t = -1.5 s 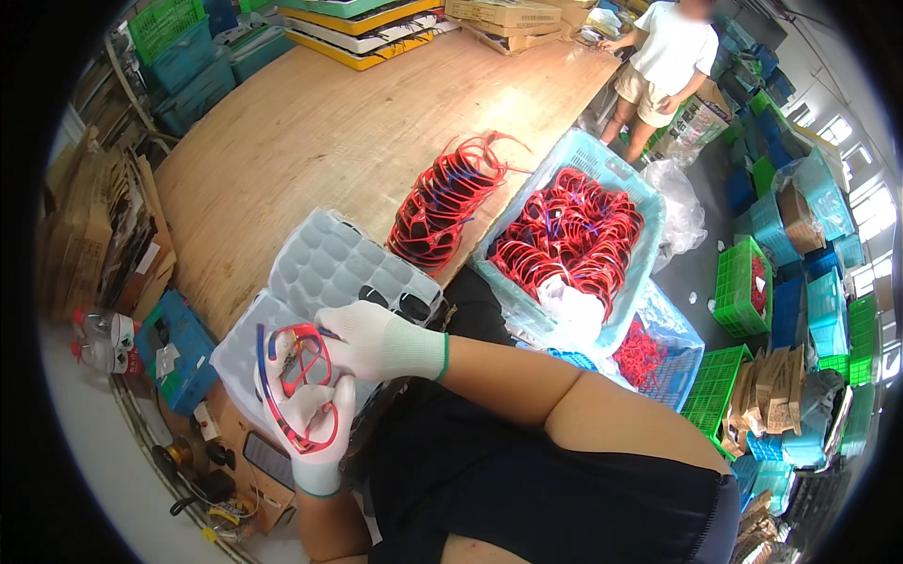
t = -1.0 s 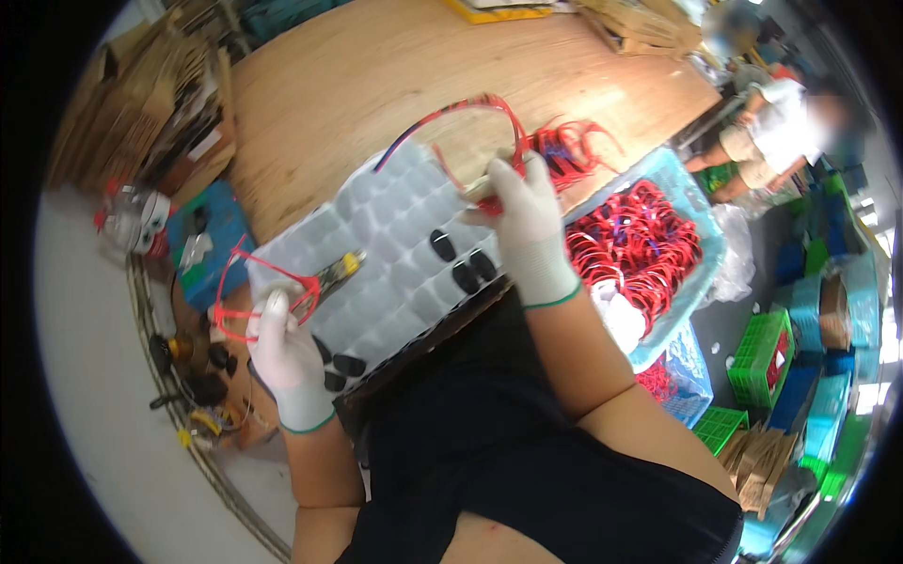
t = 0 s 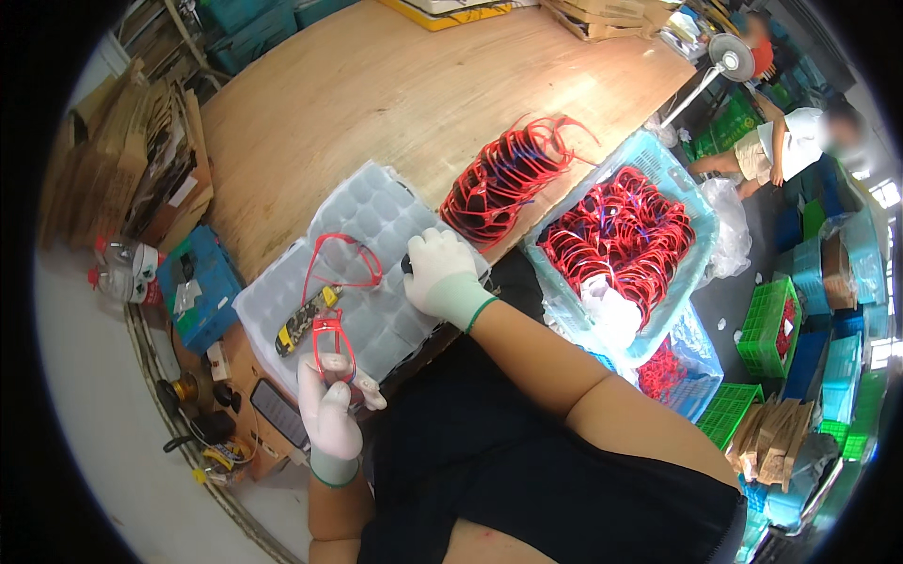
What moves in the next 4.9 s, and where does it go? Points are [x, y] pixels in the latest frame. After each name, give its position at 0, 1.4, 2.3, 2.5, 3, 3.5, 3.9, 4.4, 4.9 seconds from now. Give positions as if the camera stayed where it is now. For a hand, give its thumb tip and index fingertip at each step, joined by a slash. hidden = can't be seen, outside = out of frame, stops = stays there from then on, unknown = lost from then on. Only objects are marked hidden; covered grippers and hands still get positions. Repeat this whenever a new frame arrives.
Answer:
red and blue glasses frame: [333, 352] [355, 328] [349, 370] [348, 378] [368, 435] [354, 311] [363, 346] [355, 355] [355, 362]
dark sunglass lens: [409, 264] [359, 334] [352, 378] [351, 386] [377, 438] [369, 354] [391, 368] hidden hidden
dark sunglass lens: [305, 382] [305, 382] [305, 382] [305, 382] [305, 382] [309, 378] [332, 380] [351, 371] [357, 363]
left hand: [337, 381]/[337, 365] [352, 359]/[370, 347] [356, 394]/[352, 359] [364, 400]/[354, 371] [355, 436]/[348, 415] [313, 376]/[290, 378] [311, 377]/[304, 368] [323, 369]/[323, 354] [318, 359]/[339, 344]
right hand: [413, 272]/[422, 256] [370, 311]/[374, 335] [365, 384]/[378, 391] [368, 395]/[381, 401] [388, 431]/[379, 410] [391, 369]/[350, 277] [393, 374]/[365, 344] [366, 385]/[360, 370] [377, 375]/[374, 382]

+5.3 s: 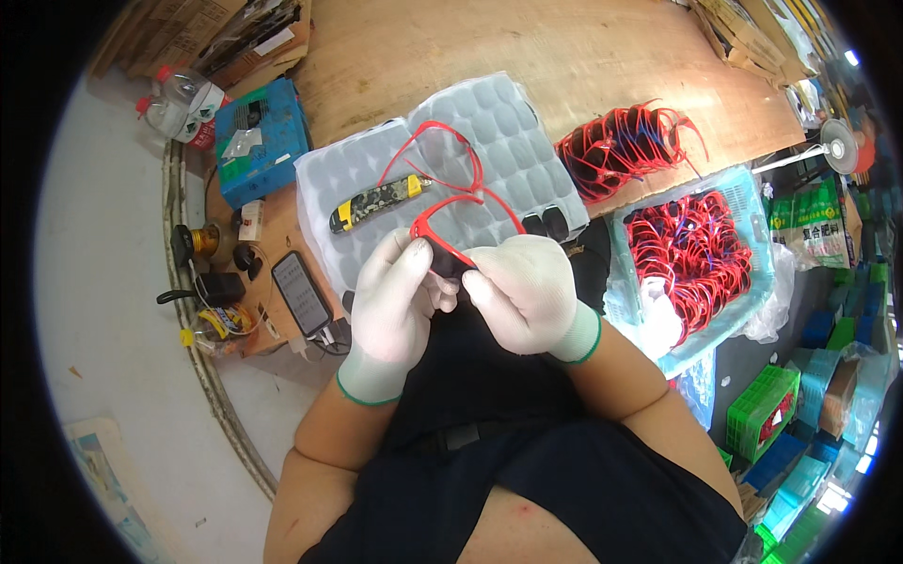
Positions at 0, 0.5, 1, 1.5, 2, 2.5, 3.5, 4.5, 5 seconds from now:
red and blue glasses frame: [451, 251] [441, 248] [456, 248] [446, 265] [452, 254] [680, 131] [660, 129] [650, 141] [654, 145]
left hand: [417, 240]/[438, 245] [417, 245]/[432, 239] [436, 264]/[443, 258] [432, 283]/[437, 279] [458, 261]/[469, 214] [473, 209]/[480, 195] [453, 216]/[470, 198] [456, 200]/[470, 186] [483, 213]/[495, 197]
right hand: [470, 277]/[474, 281] [456, 277]/[468, 282] [463, 270]/[459, 264] [454, 299]/[475, 294] [492, 269]/[501, 260] [672, 127]/[680, 132] [657, 148]/[652, 132] [645, 134]/[642, 141] [640, 129]/[634, 113]

